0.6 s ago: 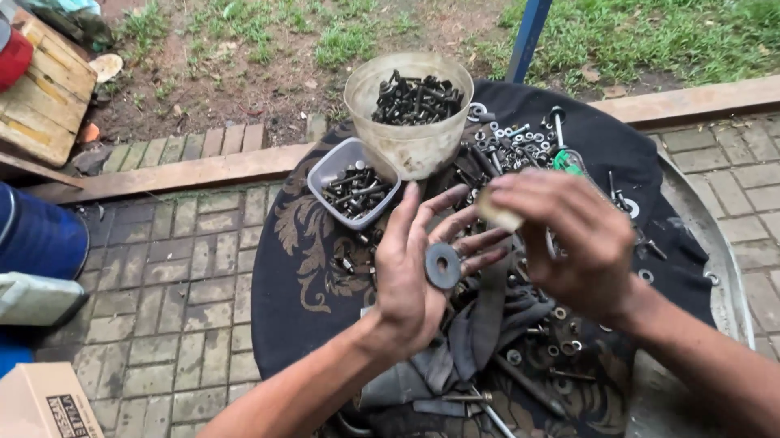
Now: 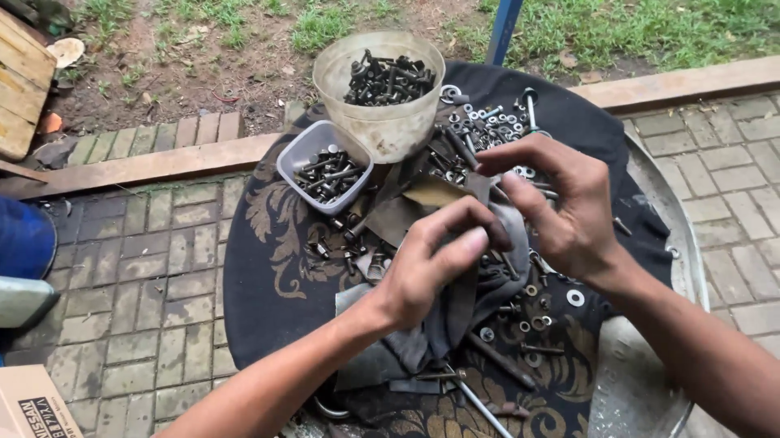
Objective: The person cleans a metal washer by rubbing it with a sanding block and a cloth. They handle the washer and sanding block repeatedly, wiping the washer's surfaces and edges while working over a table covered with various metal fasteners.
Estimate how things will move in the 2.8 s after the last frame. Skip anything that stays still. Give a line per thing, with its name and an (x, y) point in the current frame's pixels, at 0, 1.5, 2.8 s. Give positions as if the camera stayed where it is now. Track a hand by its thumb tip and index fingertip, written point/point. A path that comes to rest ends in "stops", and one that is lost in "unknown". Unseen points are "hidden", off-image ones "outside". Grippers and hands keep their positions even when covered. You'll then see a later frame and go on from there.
gray cloth: (469, 298) (395, 304) (457, 300)
left hand: (485, 236)/(500, 243) (534, 365)/(523, 263) (451, 181)/(465, 158)
right hand: (507, 173)/(480, 160) (595, 210)/(469, 241) (504, 229)/(488, 232)

